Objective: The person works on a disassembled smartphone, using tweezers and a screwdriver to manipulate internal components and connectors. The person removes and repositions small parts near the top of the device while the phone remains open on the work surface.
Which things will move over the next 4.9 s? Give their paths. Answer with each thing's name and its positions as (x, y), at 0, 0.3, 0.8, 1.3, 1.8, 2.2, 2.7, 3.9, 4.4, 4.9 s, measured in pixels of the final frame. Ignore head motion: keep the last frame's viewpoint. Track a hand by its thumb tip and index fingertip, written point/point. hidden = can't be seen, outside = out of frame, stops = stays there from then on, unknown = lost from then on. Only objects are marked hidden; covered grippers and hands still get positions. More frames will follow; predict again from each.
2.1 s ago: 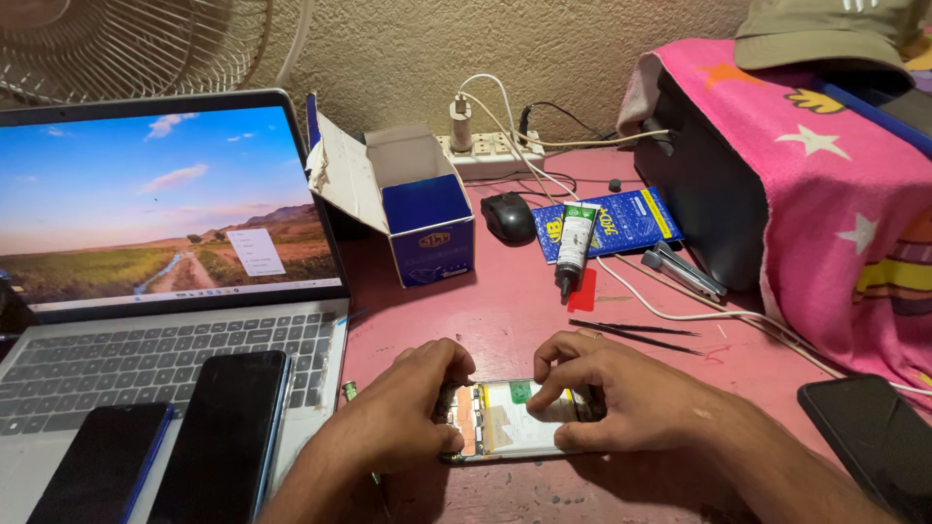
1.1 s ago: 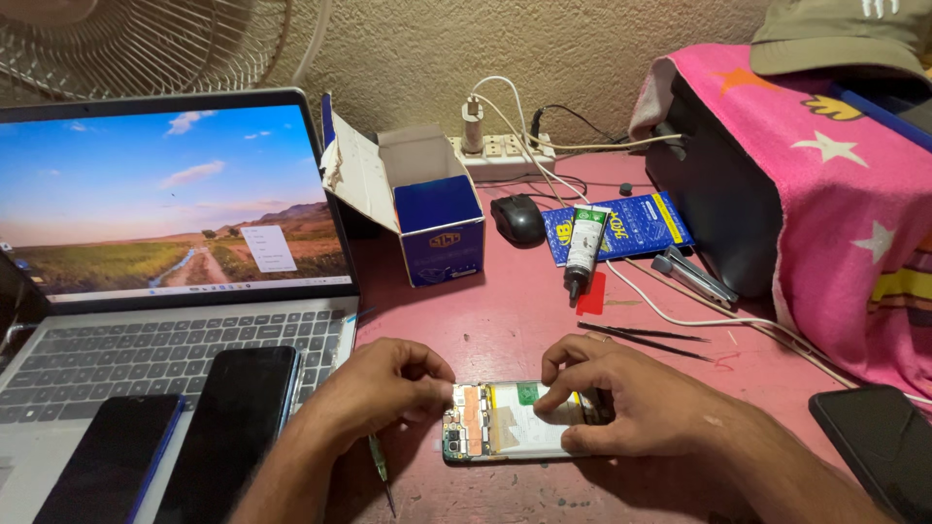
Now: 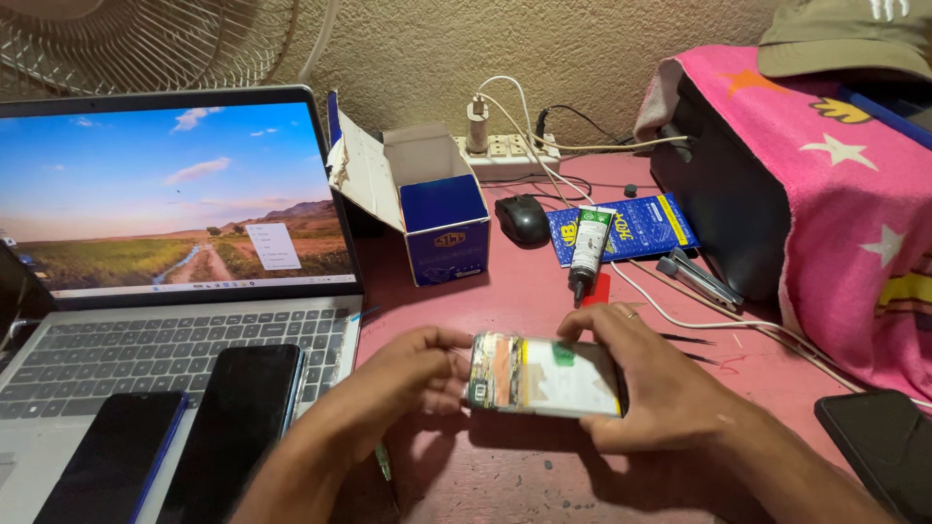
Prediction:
opened smartphone with exposed battery: (548, 376) (531, 336) (553, 417) (551, 415) (551, 422) (553, 425) (560, 429) (590, 458) stops
left hand: (456, 367)/(474, 347) (445, 313)/(512, 298) (492, 347)/(617, 400) (490, 353)/(602, 389) (492, 353)/(594, 380) (511, 367)/(599, 371) (525, 386)/(595, 383) (550, 416)/(643, 432) (550, 418)/(632, 431) (546, 416)/(621, 425)
right hand: (593, 426)/(568, 331) (543, 404)/(568, 312) (615, 328)/(608, 311) (592, 355)/(586, 314) (605, 344)/(589, 321) (626, 347)/(588, 332) (607, 350)/(585, 321) (606, 379)/(603, 383) (612, 383)/(610, 386) (607, 382)/(602, 383)

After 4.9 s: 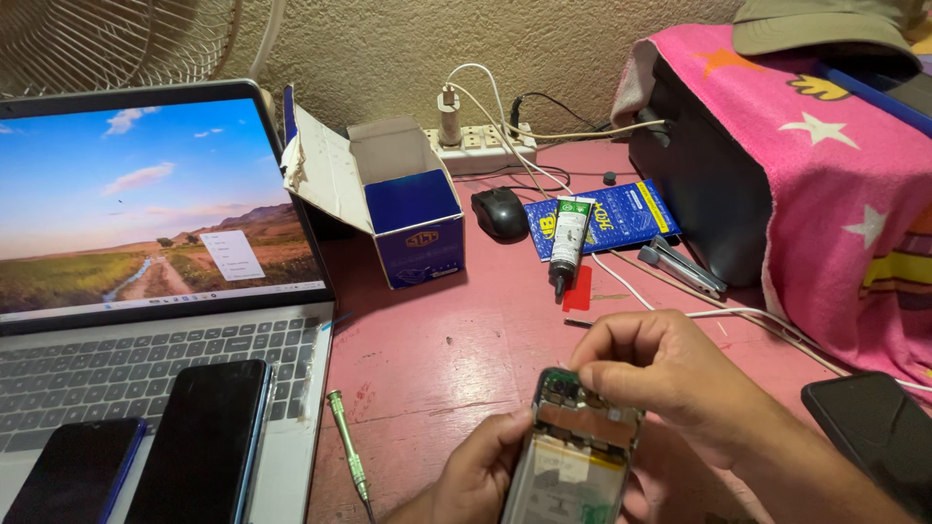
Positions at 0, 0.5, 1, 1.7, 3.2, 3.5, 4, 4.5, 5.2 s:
opened smartphone with exposed battery: (574, 461) (554, 444) (559, 450) (545, 440) (541, 436) (540, 439) (537, 438) (538, 434) (545, 441)
black tweezers: (582, 323) (582, 323) (582, 323) (582, 323) (582, 323) (582, 323) (582, 323) (582, 323) (664, 253)
left hand: (528, 420)/(605, 425) (515, 391)/(593, 397) (513, 403)/(590, 403) (503, 386)/(598, 401) (488, 384)/(582, 389) (487, 390)/(583, 397) (487, 382)/(584, 382) (487, 378)/(596, 413) (494, 389)/(583, 391)
right hand: (588, 382)/(584, 383) (580, 371)/(560, 346) (571, 393)/(568, 355) (637, 360)/(577, 307) (578, 387)/(551, 333) (585, 388)/(545, 332) (601, 339)/(576, 325) (644, 302)/(636, 287) (659, 250)/(645, 241)

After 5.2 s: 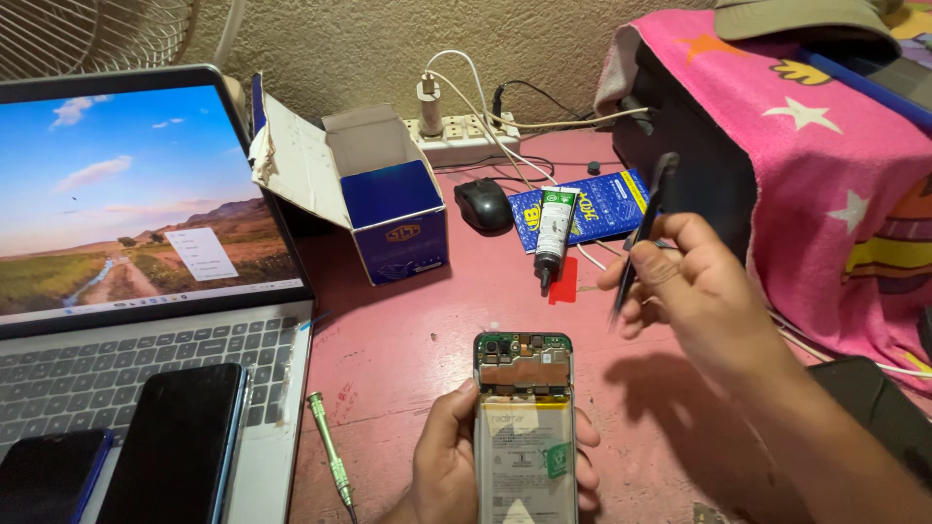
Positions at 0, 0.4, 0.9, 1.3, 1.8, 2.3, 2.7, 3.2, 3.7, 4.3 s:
black tweezers: (642, 240) (662, 248) (641, 248) (637, 248) (633, 280) (610, 266) (615, 266) (620, 271) (618, 285) (613, 289)
right hand: (636, 238)/(623, 229) (616, 265)/(596, 250) (591, 289)/(606, 235) (586, 297)/(602, 255) (575, 325)/(603, 285) (596, 307)/(574, 270) (595, 306)/(567, 277) (569, 377)/(561, 283) (570, 357)/(558, 318) (570, 361)/(555, 319)

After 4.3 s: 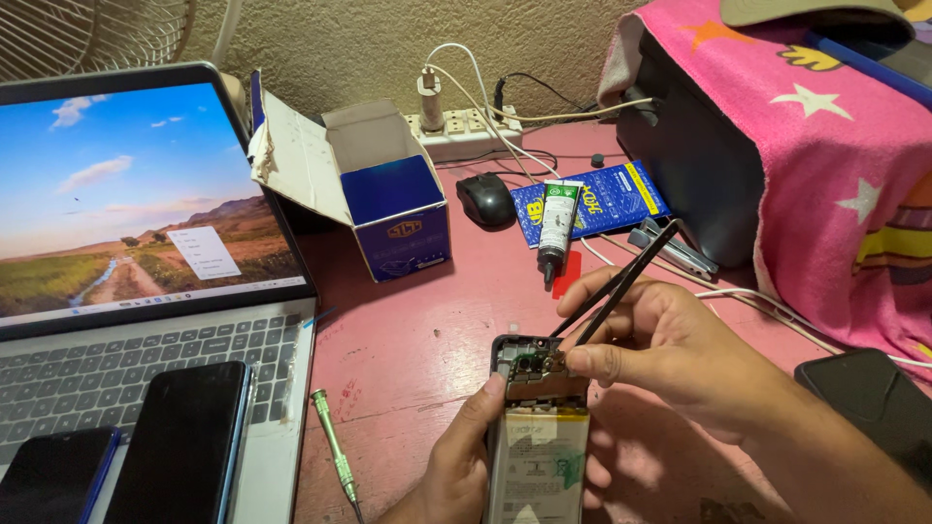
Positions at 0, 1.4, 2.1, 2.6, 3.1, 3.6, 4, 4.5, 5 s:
black tweezers: (620, 284) (641, 304) (636, 307) (635, 309) (628, 315) stops
left hand: (490, 374)/(583, 392) (495, 378)/(589, 387) (496, 375)/(577, 390) (493, 381)/(580, 385) (497, 379)/(546, 398) (489, 388)/(564, 379) (490, 373)/(562, 380) (499, 384)/(578, 389) (496, 381)/(568, 376)
right hand: (576, 357)/(561, 315) (586, 348)/(578, 340) (586, 348)/(583, 346) (584, 355)/(581, 351) (582, 363)/(574, 361) (582, 360)/(564, 351) (581, 358)/(563, 355) (576, 362)/(565, 359) (565, 350)/(556, 338)

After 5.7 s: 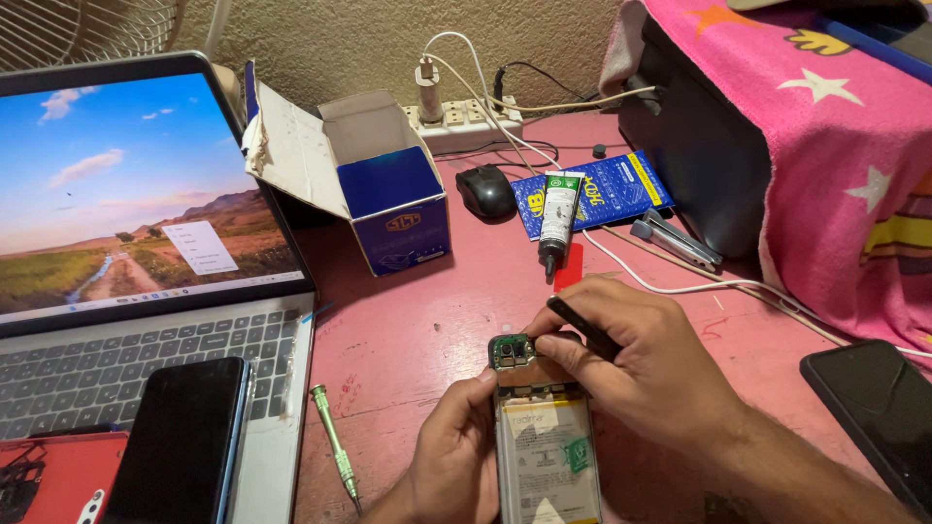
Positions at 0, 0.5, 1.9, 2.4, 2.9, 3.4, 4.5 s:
black tweezers: (599, 338) (597, 322) (615, 312) (617, 310) (626, 317) (618, 329) (603, 348)
left hand: (482, 377)/(536, 370) (491, 375)/(566, 363) (497, 384)/(544, 326) (500, 375)/(551, 327) (487, 364)/(534, 319) (490, 378)/(535, 324) (486, 390)/(544, 328)
right hand: (543, 345)/(536, 327) (545, 339)/(535, 337) (565, 348)/(560, 343) (566, 350)/(564, 347) (590, 354)/(568, 343) (575, 366)/(556, 357) (558, 367)/(512, 346)

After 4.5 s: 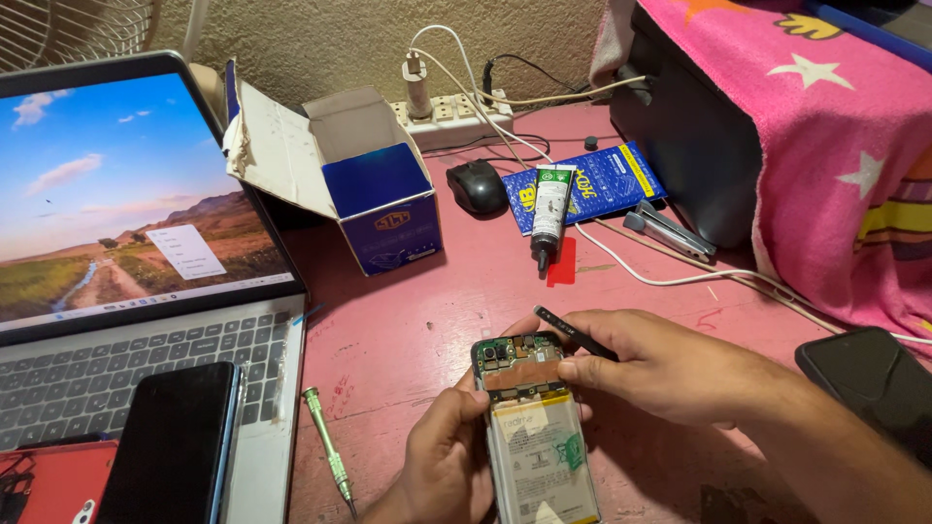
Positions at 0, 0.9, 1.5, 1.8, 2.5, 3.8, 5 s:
black tweezers: (597, 348) (603, 341) (589, 337) (622, 305) (605, 268) (608, 251) hidden
left hand: (481, 393)/(538, 329) (483, 388)/(528, 324) (489, 393)/(535, 339) (486, 398)/(531, 325) (489, 405)/(542, 344) (440, 351)/(536, 325) (469, 356)/(536, 323)
right hand: (552, 368)/(506, 347) (564, 360)/(552, 366) (540, 348)/(524, 326) (579, 309)/(555, 273) (592, 278)/(590, 256) (572, 309)/(596, 232) (581, 336)/(561, 318)

